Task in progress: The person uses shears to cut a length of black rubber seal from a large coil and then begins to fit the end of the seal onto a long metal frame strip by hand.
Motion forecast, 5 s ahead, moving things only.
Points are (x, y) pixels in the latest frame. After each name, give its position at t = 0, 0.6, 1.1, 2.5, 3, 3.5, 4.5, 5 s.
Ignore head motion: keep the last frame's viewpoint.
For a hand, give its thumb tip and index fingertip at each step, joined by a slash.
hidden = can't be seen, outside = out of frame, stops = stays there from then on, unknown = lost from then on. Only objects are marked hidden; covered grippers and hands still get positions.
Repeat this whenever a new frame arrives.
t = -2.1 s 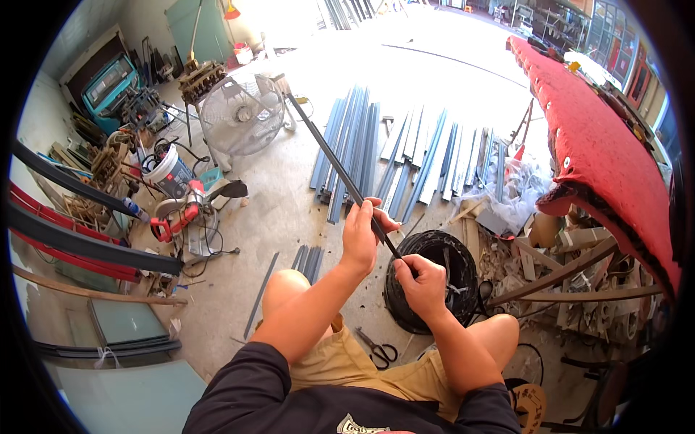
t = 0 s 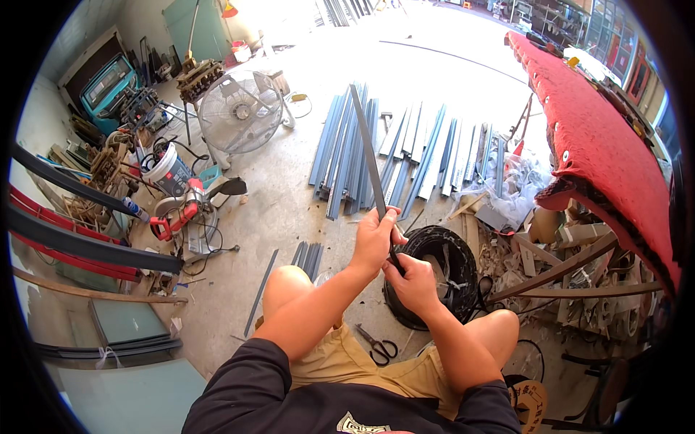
long grey metal frame strip: (371, 168) (371, 169) (356, 159) (346, 156) (348, 154) (355, 158) (356, 158) (364, 159)
black rubber seal strip: (396, 261) (396, 263) (390, 252) (390, 251) (390, 247) stops
left hand: (392, 210)/(399, 210) (390, 208)/(396, 210) (382, 202)/(390, 203) (374, 200)/(386, 196) (376, 204)/(388, 200) (381, 207)/(392, 205) (379, 205)/(391, 203) (386, 206)/(394, 209)

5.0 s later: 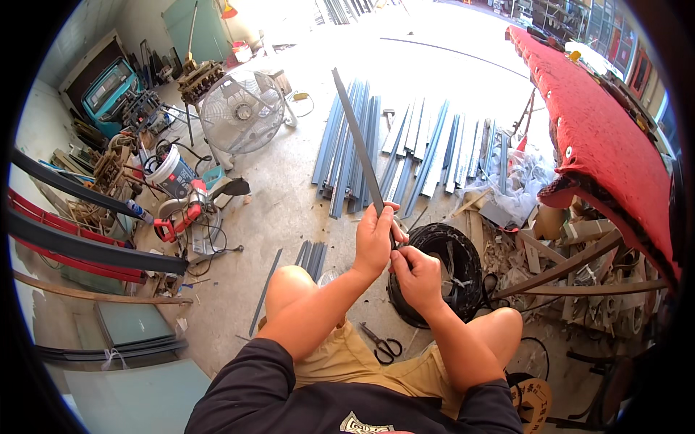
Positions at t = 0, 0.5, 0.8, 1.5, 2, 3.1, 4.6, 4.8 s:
long grey metal frame strip: (364, 158) (368, 149) (360, 140) (337, 137) (358, 134) (363, 135) (374, 178) (372, 180)
left hand: (387, 205)/(395, 208) (391, 205)/(400, 208) (392, 202)/(400, 203) (374, 190)/(382, 190) (381, 194)/(387, 191) (379, 194)/(385, 190) (386, 198)/(392, 196) (385, 195)/(391, 193)
right hand: (395, 252)/(394, 256) (397, 252)/(398, 257) (398, 251)/(402, 251) (399, 254)/(403, 251) (398, 256)/(399, 253) (392, 262)/(392, 260) (385, 274)/(388, 272) (388, 276)/(392, 275)

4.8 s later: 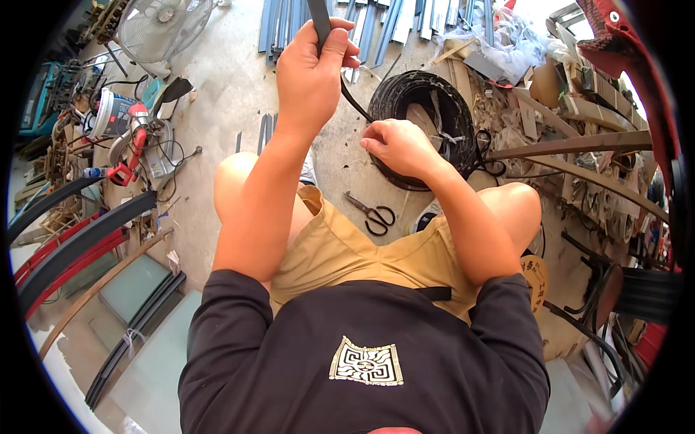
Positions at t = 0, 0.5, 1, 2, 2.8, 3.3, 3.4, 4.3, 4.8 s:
long grey metal frame strip: (319, 15) (319, 38) (324, 56) (252, 22) (234, 18) (234, 19) (234, 22) (274, 40) (280, 39)
black-handled shears: (371, 214) (371, 214) (371, 214) (371, 193) (362, 175) (352, 164) (358, 172) (358, 146) (362, 144)
black rubber seal strip: (361, 111) (359, 113) (358, 112) (326, 146) (360, 127) (363, 104) (360, 102) (363, 107) (364, 113)
left hand: (342, 30)/(351, 28) (339, 34)/(347, 32) (330, 35)/(339, 33) (286, 49)/(293, 45) (315, 60)/(321, 57) (301, 41)/(310, 41) (299, 40)/(306, 38) (325, 56)/(332, 56) (326, 56)/(333, 57)
right hand: (365, 138)/(371, 136) (363, 214)/(367, 203) (383, 222)/(389, 217) (380, 206)/(380, 204) (368, 196)/(374, 189) (344, 183)/(365, 186) (347, 187)/(364, 191) (344, 151)/(345, 165) (348, 148)/(344, 162)

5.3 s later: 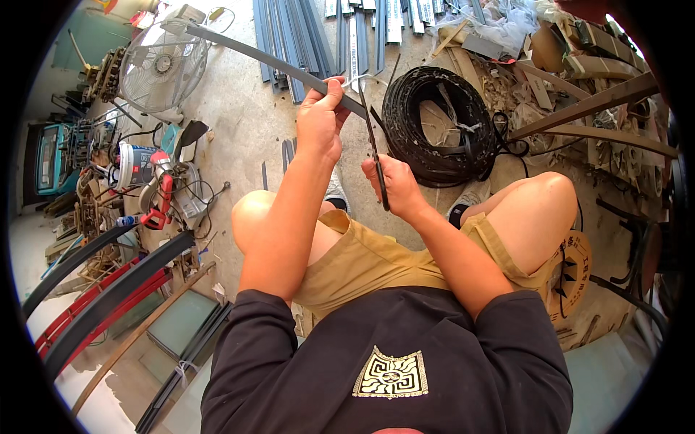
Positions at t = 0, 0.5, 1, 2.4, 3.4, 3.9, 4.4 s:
long grey metal frame strip: (280, 66) (313, 16) (267, 94) (272, 154) (278, 199) (276, 208) (276, 206)
black-handled shears: (376, 154) (412, 130) (393, 109) (321, 131) (390, 153) (417, 194) hidden
left hand: (333, 77)/(341, 78) (310, 94)/(316, 86) (218, 185)/(225, 194) (247, 225)/(250, 233) (290, 253)/(295, 252) (291, 242)/(286, 242) (282, 246)/(276, 243)
right hand: (362, 158)/(377, 174) (405, 130)/(398, 154) (387, 105)/(375, 130) (305, 130)/(321, 148) (377, 144)/(385, 167) (395, 169)/(404, 188) (415, 197)/(415, 197)

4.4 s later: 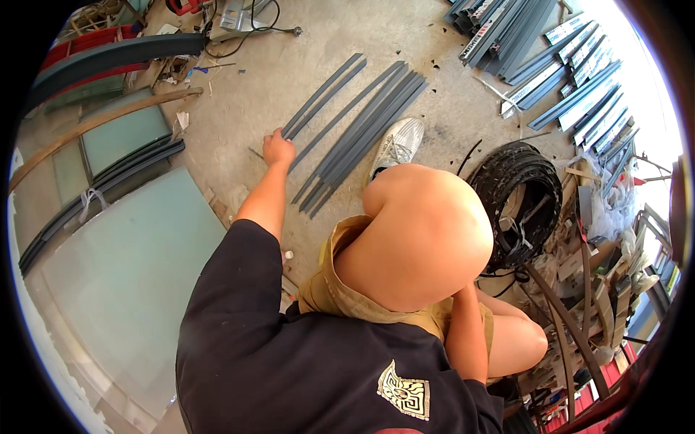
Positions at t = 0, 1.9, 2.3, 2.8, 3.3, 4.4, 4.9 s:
long grey metal frame strip: hidden (358, 118) (358, 118) (366, 97) (366, 95) (380, 63) (347, 19)
black rubber seal strip: (467, 158) (467, 158) (467, 158) (467, 158) (455, 187) (478, 212) (606, 344)
left hand: (288, 138)/(283, 128) (314, 163)/(313, 163) (318, 165)/(319, 167) (323, 170)/(328, 172) (312, 179)/(317, 180) (327, 159)/(332, 159) (354, 44)/(366, 40)
right hand: (448, 238)/(444, 233) (437, 250)/(437, 248) (418, 245)/(425, 244) (407, 240)/(414, 238) (441, 231)/(453, 226) (477, 227)/(475, 226) unknown

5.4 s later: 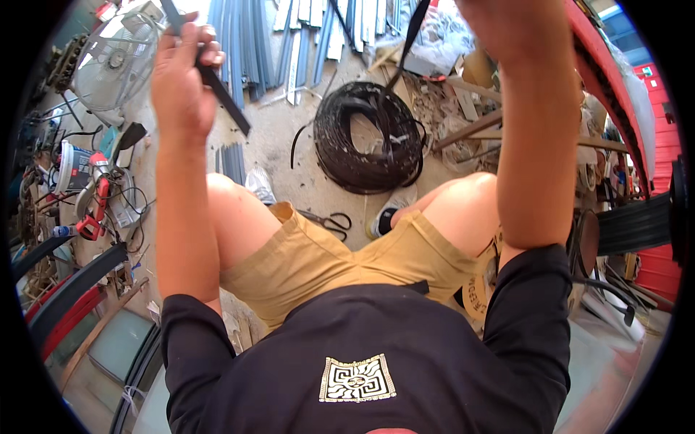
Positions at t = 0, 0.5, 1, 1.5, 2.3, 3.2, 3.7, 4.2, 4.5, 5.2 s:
long grey metal frame strip: (200, 63) (297, 50) (261, 45) (249, 51) (293, 61) (285, 53) (278, 51) (274, 52) (287, 54) (303, 62)
black rubber seal strip: (409, 64) (339, 72) (338, 143) (316, 76) (347, 90) (331, 88) (330, 86) (330, 85) (340, 75) (352, 66)
left hand: (198, 21)/(208, 10) (303, 46)/(310, 45) (267, 41)/(273, 38) (253, 44)/(262, 41) (302, 61)/(310, 62) (295, 50)/(303, 49) (286, 47)/(293, 46) (281, 46)/(288, 44) (288, 41)/(296, 40) (298, 42)/(306, 39)

